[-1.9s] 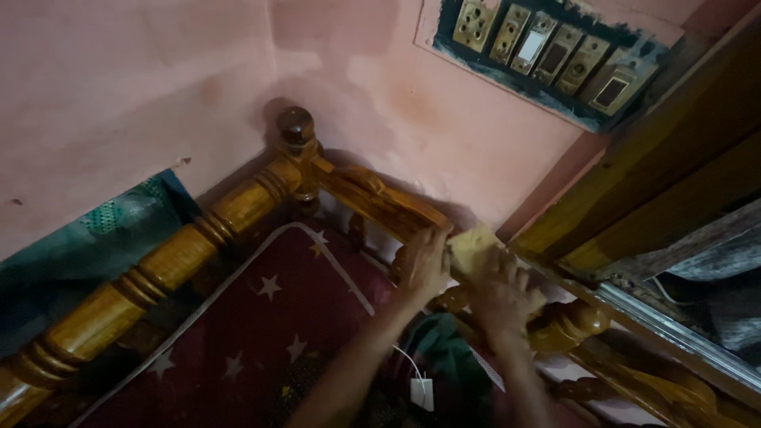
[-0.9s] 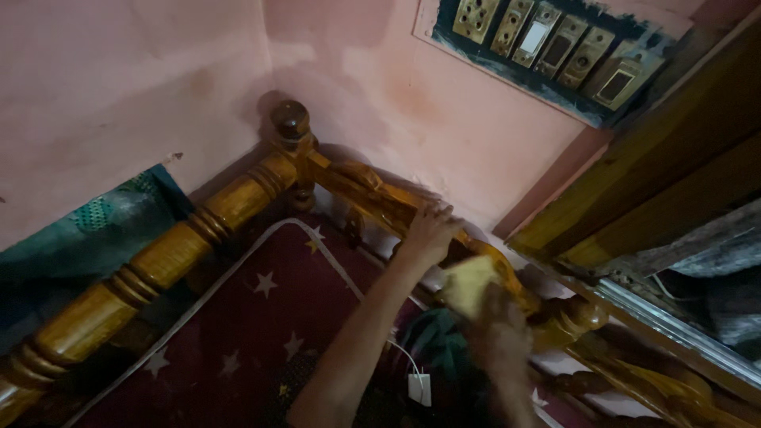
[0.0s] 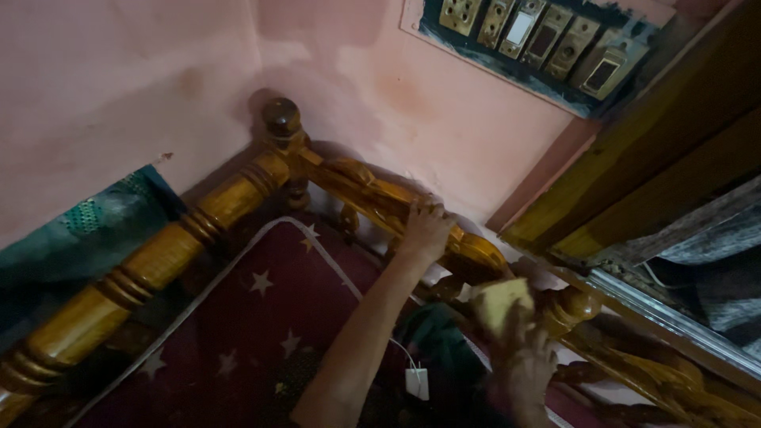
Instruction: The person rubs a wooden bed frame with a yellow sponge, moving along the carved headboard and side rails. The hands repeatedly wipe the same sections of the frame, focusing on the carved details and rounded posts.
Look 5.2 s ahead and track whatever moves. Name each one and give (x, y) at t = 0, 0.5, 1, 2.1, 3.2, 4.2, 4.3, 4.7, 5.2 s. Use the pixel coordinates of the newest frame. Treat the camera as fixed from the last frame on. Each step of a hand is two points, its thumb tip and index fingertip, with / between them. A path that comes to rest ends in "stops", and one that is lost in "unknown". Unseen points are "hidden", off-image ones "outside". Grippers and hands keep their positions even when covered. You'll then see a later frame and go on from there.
yellow sponge: (507, 311) (523, 295) (518, 307) (574, 350) (460, 286) (452, 201) (452, 200) (448, 212) (441, 211)
left hand: (441, 235)/(455, 216) (440, 235)/(456, 216) (437, 238)/(455, 217) (440, 239)/(455, 218) (438, 229)/(453, 212) (448, 212)/(442, 184) (449, 216)/(442, 189) (451, 232)/(454, 197) (464, 254)/(480, 212)
right hand: (494, 337)/(522, 310) (502, 307)/(532, 309) (494, 325)/(535, 296) (543, 364)/(584, 348) (455, 311)/(448, 284) (443, 225)/(452, 194) (447, 220)/(451, 191) (469, 238)/(475, 208) (497, 256)/(494, 227)

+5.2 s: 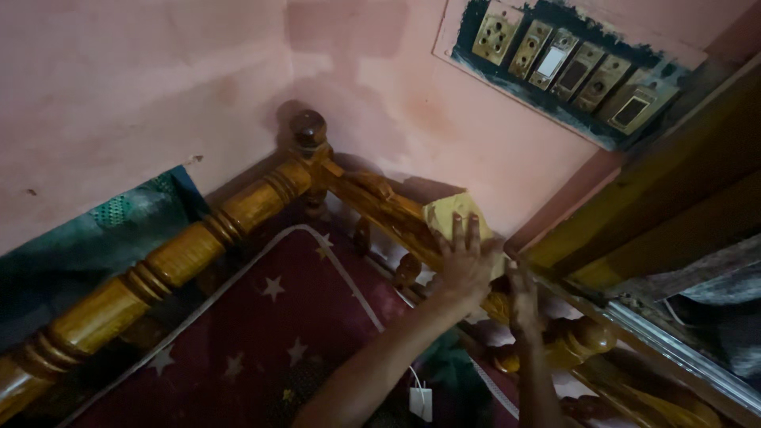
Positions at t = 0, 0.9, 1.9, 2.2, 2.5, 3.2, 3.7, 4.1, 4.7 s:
yellow sponge: (461, 232) (426, 200) (434, 203) (397, 196) (410, 234) (408, 235) (399, 250) (395, 259) (372, 238)
left hand: (481, 276)/(501, 236) (449, 248)/(442, 211) (424, 239)/(444, 197) (410, 217)/(394, 171) (425, 233)/(381, 226) (423, 233)/(378, 216) (413, 249)/(371, 243) (407, 257)/(371, 252) (382, 234)/(351, 226)
right hand: (515, 281)/(513, 251) (476, 246)/(482, 250) stops

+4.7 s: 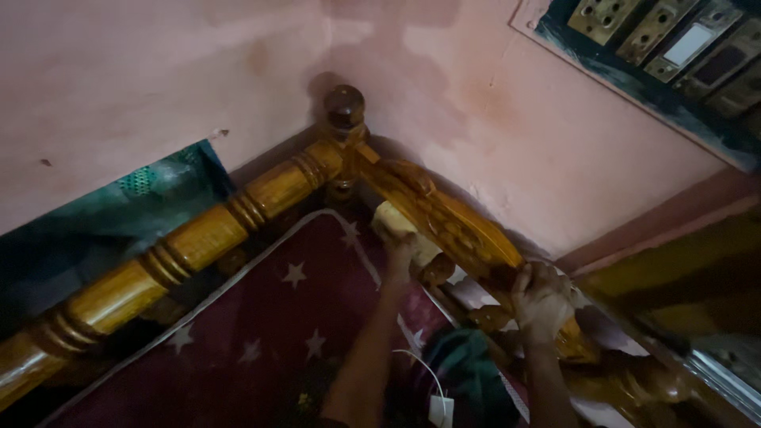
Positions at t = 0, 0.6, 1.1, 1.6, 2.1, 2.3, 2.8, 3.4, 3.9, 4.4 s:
yellow sponge: (402, 232) (394, 225) (426, 203) (508, 243) (554, 279) (573, 316) (571, 332) (560, 333) outside outside
left hand: (413, 229)/(379, 215) (405, 222)/(369, 211) (449, 215)/(420, 170) (525, 260)/(517, 219) (509, 262)/(514, 222) (521, 298)/(537, 272) (530, 292)/(546, 264) (525, 300)/(545, 268) (529, 321)/(553, 273) (597, 378)/(604, 355)
right hand: (527, 266)/(532, 269) (529, 265)/(533, 267) (527, 264)/(533, 259) (537, 270)/(548, 252) (527, 303)/(561, 265) (565, 357)/(588, 319) (572, 360)/(566, 330) (554, 355)/(561, 335) outside outside

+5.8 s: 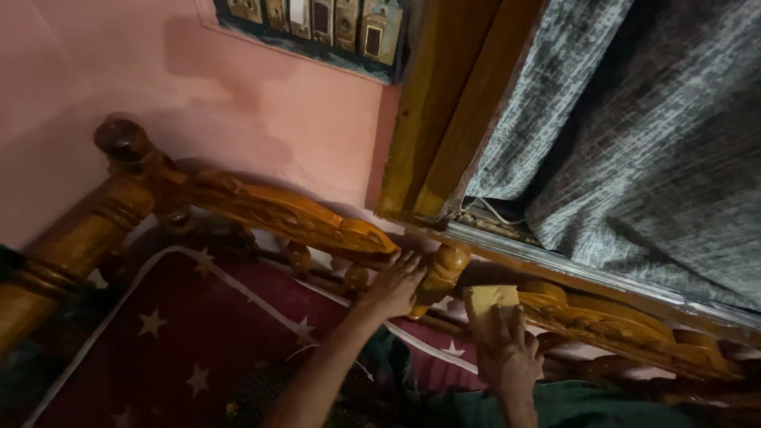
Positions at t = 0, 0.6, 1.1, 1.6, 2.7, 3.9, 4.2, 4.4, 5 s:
yellow sponge: (495, 319) (487, 294) (488, 298) (580, 325) (538, 330) (523, 330) (479, 321) (487, 338) (498, 341)
left hand: (411, 290)/(422, 265) (449, 284)/(438, 243) (460, 271)/(437, 243) (460, 270)/(438, 245) (460, 272)/(437, 243) stops
right hand: (480, 344)/(499, 308) (466, 316)/(489, 275) (468, 322)/(486, 288) (549, 351)/(590, 319) (508, 333)/(562, 339) (500, 334)/(547, 328) (466, 351)/(485, 319) (472, 355)/(492, 328) (487, 356)/(507, 335)

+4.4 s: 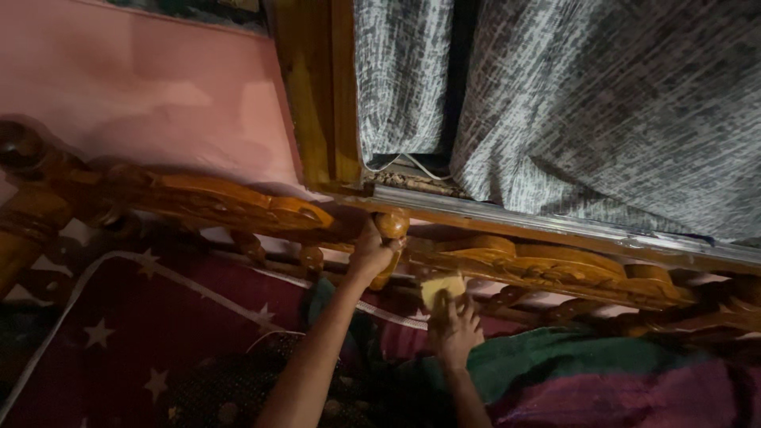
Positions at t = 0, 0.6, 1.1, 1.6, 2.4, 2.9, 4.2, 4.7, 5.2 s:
yellow sponge: (446, 301) (457, 303) (518, 310) (441, 293) (510, 322) (531, 317) (465, 287) (512, 293) (456, 277)
right hand: (433, 320)/(449, 291) (448, 318)/(466, 296) (498, 314)/(519, 295) (441, 322)/(450, 288) (495, 323)/(517, 314) (525, 314)/(537, 304) (443, 305)/(470, 282) (501, 315)/(516, 286) (443, 311)/(466, 273)

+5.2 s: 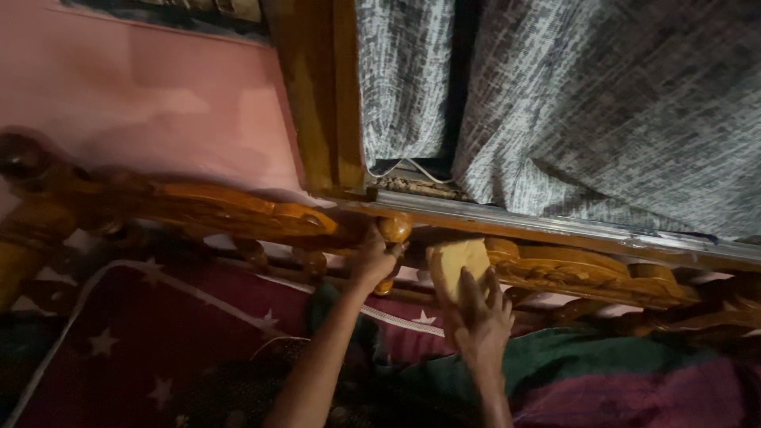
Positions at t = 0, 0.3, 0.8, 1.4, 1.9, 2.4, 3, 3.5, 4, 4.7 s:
yellow sponge: (461, 279) (439, 264) (440, 269) (443, 264) (442, 310) (455, 304) (461, 303) (464, 302) (458, 293) (439, 261)
left hand: (407, 242)/(382, 217) (406, 243)/(379, 217) (405, 243)/(382, 219) (405, 242)/(377, 215) (396, 251)/(378, 220) (404, 271)/(409, 238) (387, 265)/(402, 225) (410, 257)/(407, 239) (361, 232)/(362, 217) (394, 251)/(377, 209)
right hand: (449, 314)/(471, 275) (427, 280)/(438, 253) (415, 293)/(423, 263) (428, 275)/(424, 242) (430, 332)/(432, 296) (440, 323)/(454, 289) (448, 325)/(462, 285) (456, 325)/(468, 284) (453, 317)/(463, 274) (422, 280)/(440, 252)

